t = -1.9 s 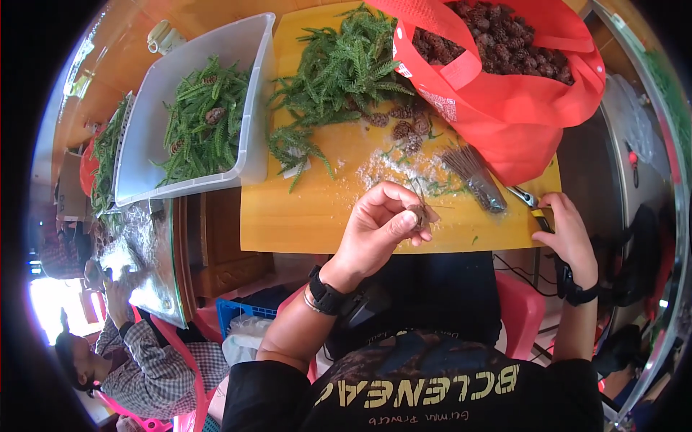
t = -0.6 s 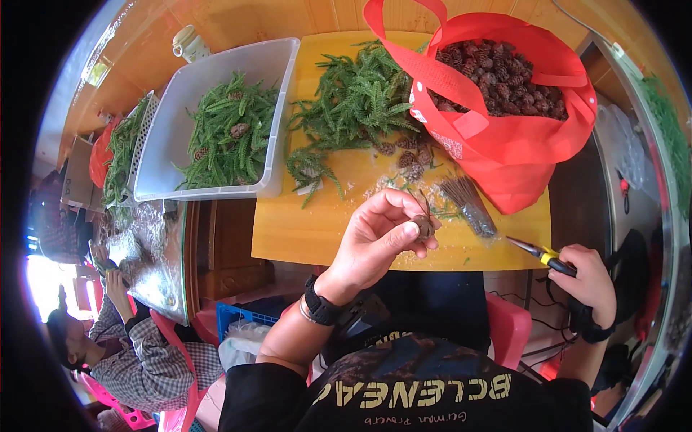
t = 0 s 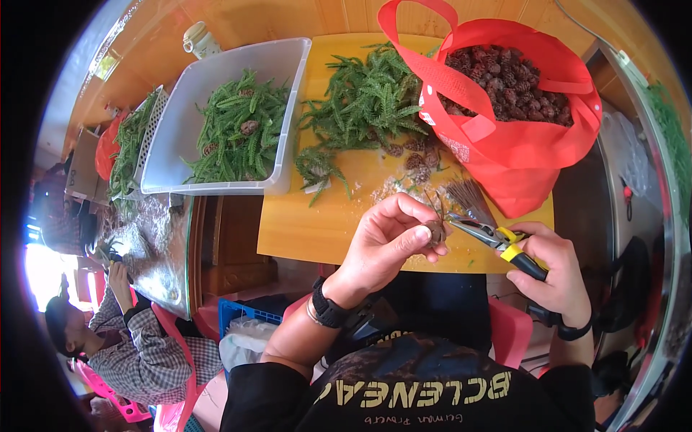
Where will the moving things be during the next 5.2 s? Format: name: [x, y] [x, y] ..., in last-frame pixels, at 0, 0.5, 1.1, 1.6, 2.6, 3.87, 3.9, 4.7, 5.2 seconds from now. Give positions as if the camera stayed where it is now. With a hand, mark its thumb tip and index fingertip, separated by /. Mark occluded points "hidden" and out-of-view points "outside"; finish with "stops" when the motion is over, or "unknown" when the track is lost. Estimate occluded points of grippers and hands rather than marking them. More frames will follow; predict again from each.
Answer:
yellow and black needle-nose pliers: [501, 242] [498, 246] [493, 239] [494, 237] [495, 237] [513, 231] [513, 231] [520, 231] [520, 231]
small pine cone with wire: [434, 232] [436, 233] [427, 221] [431, 214] [436, 216] [428, 216] [429, 216] [459, 214] [476, 228]
left hand: [422, 233]/[429, 219] [424, 235]/[428, 222] [434, 230]/[427, 212] [430, 224]/[428, 206] [423, 214]/[429, 206] [434, 229]/[426, 205] [435, 230]/[426, 207] [418, 220]/[387, 160] [313, 175]/[317, 147]
right hand: [515, 276]/[524, 265] [508, 271]/[523, 266] [501, 267]/[520, 261] [502, 265]/[519, 259] [503, 263]/[520, 257] [524, 259]/[533, 250] [523, 260]/[532, 250] [464, 217]/[459, 202] [479, 224]/[474, 215]

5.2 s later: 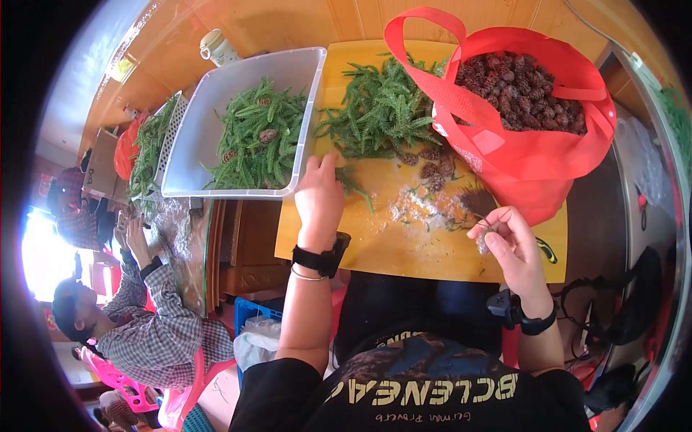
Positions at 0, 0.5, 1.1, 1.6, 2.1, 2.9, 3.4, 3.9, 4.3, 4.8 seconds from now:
small pine cone with wire: [487, 239] [476, 226] [495, 217] [493, 217] [483, 222] [490, 223] [490, 236] [488, 236] [488, 237] [498, 229]
green artificial pine sprig: [346, 180] [416, 209] [449, 210] [446, 208] [440, 214] [443, 210] [450, 213] [441, 216] [444, 218] [448, 255]
left hand: [330, 182]/[334, 156] [399, 209]/[403, 183] [426, 230]/[423, 187] [417, 220]/[426, 187] [416, 231]/[429, 190] [423, 240]/[401, 192] [443, 246]/[435, 224] [431, 236]/[428, 224] [440, 245]/[421, 193] [435, 258]/[440, 233]
right hand: [489, 235]/[485, 226] [458, 232]/[463, 225] [471, 215]/[487, 214] [473, 214]/[488, 215] [462, 223]/[480, 220] [464, 222]/[483, 221] [462, 239]/[486, 235] [458, 240]/[481, 235] [462, 237]/[482, 233] [468, 236]/[491, 228]

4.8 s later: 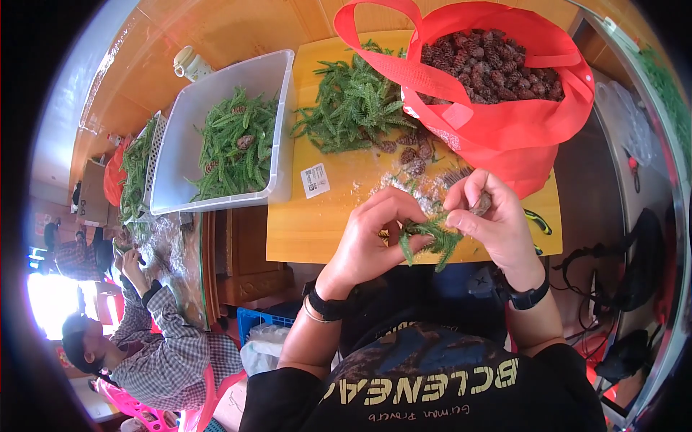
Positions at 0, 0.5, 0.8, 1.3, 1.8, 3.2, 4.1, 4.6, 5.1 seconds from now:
small pine cone with wire: [481, 203] [473, 210] [473, 212] [474, 215] [472, 212] [438, 221] [431, 216] [432, 219] hidden
green artificial pine sprig: [430, 234] [423, 223] [420, 224] [421, 226] [417, 225] [411, 212] [408, 216] [404, 225] [407, 235]
left hand: [422, 241]/[423, 215] [417, 232]/[421, 187] [419, 232]/[423, 185] [425, 232]/[430, 203] [422, 233]/[412, 207] [411, 215]/[399, 210] [414, 225]/[407, 219] [415, 225]/[410, 219] [430, 245]/[415, 223]
right hand: [451, 214]/[474, 202] [442, 230]/[463, 212] [445, 229]/[462, 212] [446, 229]/[466, 215] [447, 230]/[466, 215] [432, 232]/[442, 207] [434, 227]/[432, 180] [429, 232]/[431, 201] [430, 237]/[433, 207]

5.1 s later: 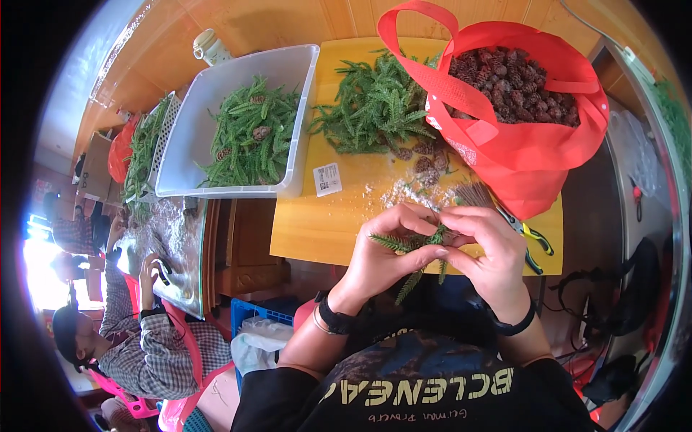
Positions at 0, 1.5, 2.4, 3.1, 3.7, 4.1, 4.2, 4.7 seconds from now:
yellow and black needle-nose pliers: [527, 232] [527, 232] [527, 232] [525, 233] [527, 245] [575, 249] [572, 252] [514, 261]
small pine cone with wire: hidden [418, 265] hidden [410, 246] [445, 259] [434, 267] [433, 275] [439, 295]
green artificial pine sprig: [419, 244] [425, 258] [431, 240] [438, 239] [442, 261] [435, 272] [438, 280] [445, 297]
left hand: [440, 256]/[428, 232] [440, 274]/[435, 266] [442, 254]/[442, 250] [437, 255]/[427, 247] [440, 264]/[431, 247] [429, 271]/[418, 244] [425, 279]/[416, 250] [427, 301]/[426, 268]
right hand: [441, 248]/[448, 218] [453, 264]/[461, 249] [456, 251]/[463, 242] [523, 249]/[530, 225] [538, 259]/[545, 246] [570, 271]/[574, 266] [567, 273]/[571, 263] [523, 290]/[539, 268]

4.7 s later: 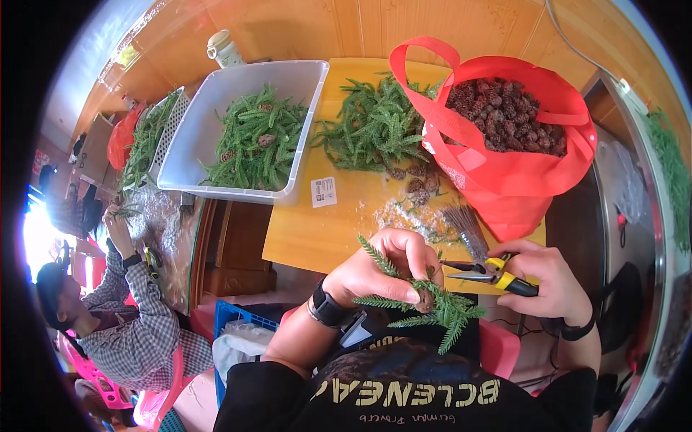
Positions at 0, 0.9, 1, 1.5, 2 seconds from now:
yellow and black needle-nose pliers: [495, 275] [484, 278] [483, 281] [492, 253] [490, 261]
small pine cone with wire: [424, 300] [417, 305] [415, 308] [394, 249] [398, 251]
green artificial pine sprig: [429, 302] [420, 310] [419, 314] [408, 246] [421, 235]
left hand: [413, 304]/[413, 276] [408, 307]/[414, 280] [407, 305]/[412, 278] [419, 257]/[418, 245] [423, 250]/[422, 245]
right hand: [503, 303]/[519, 283] [489, 294]/[504, 278] [489, 293]/[505, 279] [500, 273]/[514, 264] [499, 289]/[517, 279]

